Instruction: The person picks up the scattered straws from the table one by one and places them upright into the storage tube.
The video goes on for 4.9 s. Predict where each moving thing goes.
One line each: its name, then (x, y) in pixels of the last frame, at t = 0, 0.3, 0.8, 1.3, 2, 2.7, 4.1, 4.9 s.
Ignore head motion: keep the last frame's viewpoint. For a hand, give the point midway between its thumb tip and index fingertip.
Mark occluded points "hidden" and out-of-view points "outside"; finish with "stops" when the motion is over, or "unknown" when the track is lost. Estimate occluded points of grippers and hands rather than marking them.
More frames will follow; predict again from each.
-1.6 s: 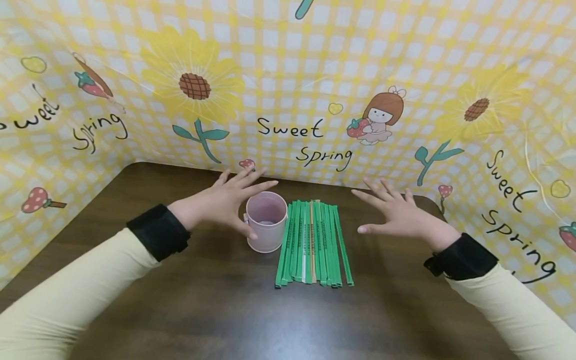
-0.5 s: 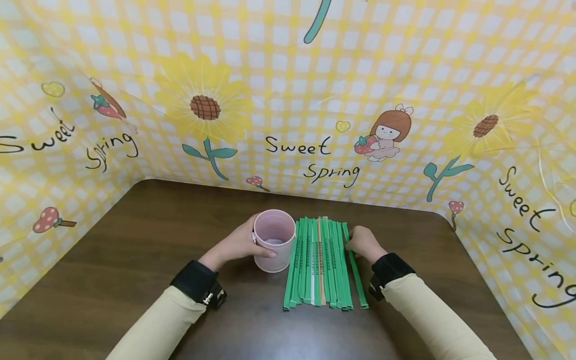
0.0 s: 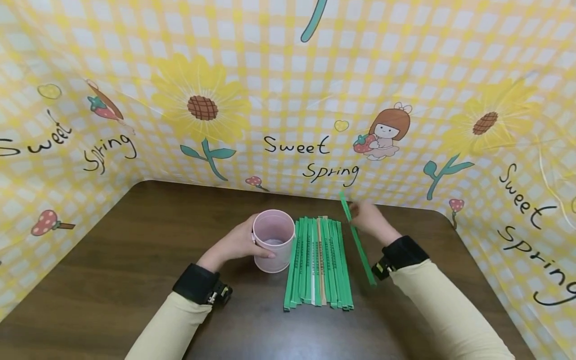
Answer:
green wrapped straw: (358, 239) (333, 171) (298, 189) (291, 203) (288, 208) (274, 207) stops
green wrapped straw: hidden hidden hidden hidden hidden (343, 263) (346, 209) (303, 172)
right hand: (339, 213) (327, 161) (294, 175) (285, 193) (280, 203) (321, 212) (337, 197) (297, 167)

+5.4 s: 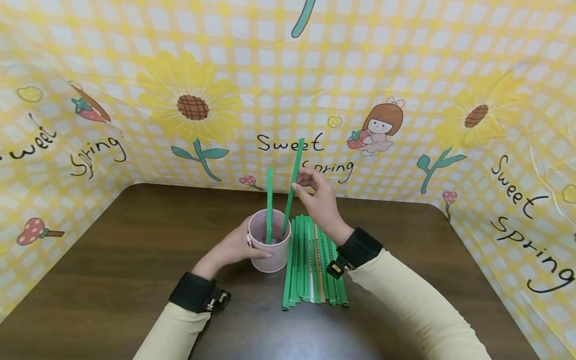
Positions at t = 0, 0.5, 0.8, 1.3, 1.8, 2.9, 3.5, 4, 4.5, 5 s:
green wrapped straw: (293, 186) (290, 198) (288, 201) (284, 204) (283, 205) (269, 205) stops
green wrapped straw: (339, 260) (339, 260) (339, 260) (339, 260) (339, 260) (339, 260) (341, 260) (342, 261) (344, 222) (325, 159)
right hand: (286, 179) (283, 193) (280, 197) (276, 203) (275, 206) (326, 237) (325, 238) (328, 237) (334, 198) (322, 149)

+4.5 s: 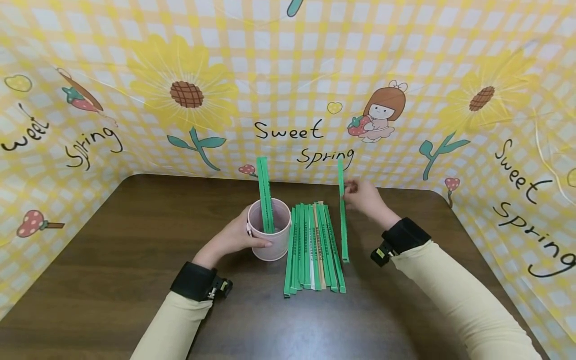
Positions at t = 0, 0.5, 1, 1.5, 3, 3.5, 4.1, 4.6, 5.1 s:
green wrapped straw: (344, 211) (324, 148) (301, 166) (296, 178) (280, 194) (275, 195) stops
right hand: (334, 188) (321, 138) (295, 156) (290, 166) (273, 191) (297, 187) (323, 225) stops

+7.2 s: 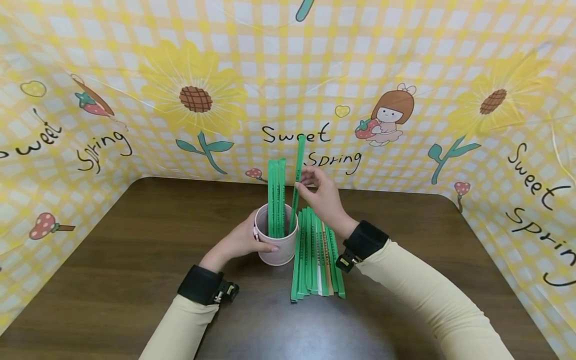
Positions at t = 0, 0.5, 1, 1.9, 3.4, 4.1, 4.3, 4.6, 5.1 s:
green wrapped straw: (297, 184) (292, 191) (288, 196) stops
tan paper-wrapped straw: hidden hidden hidden hidden (341, 246) (346, 228) (345, 205) (345, 156) (313, 162)
right hand: (289, 179) (284, 190) (280, 197) (324, 218) (326, 230) (334, 206) (336, 187) (339, 149) (308, 157)

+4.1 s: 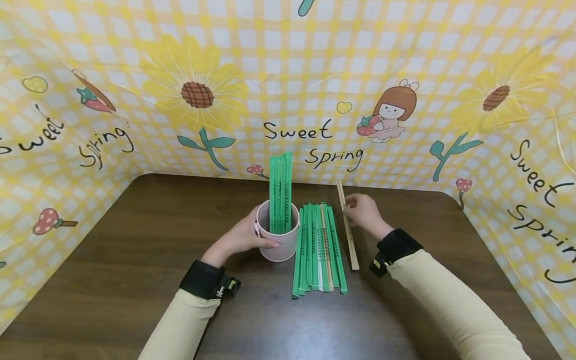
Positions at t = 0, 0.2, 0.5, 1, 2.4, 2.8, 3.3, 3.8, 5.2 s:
tan paper-wrapped straw: (347, 225) (347, 202) (346, 153) (314, 157) (290, 192) (289, 193) (283, 193) stops
green wrapped straw: (337, 250) (337, 250) (337, 250) (337, 250) (337, 250) (337, 250) (337, 250) (337, 250) (341, 211)
right hand: (335, 204) (338, 184) (340, 146) (310, 154) (284, 195) (282, 197) (309, 189) (325, 222) (329, 184)

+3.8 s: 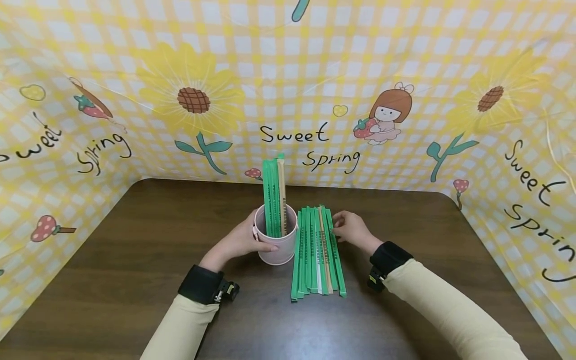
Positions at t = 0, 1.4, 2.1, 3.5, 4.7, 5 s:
green wrapped straw: (337, 253) (339, 213) (309, 167) (289, 197) stops
right hand: (323, 224) (327, 187) (308, 151) (282, 194) (318, 222) (318, 224)

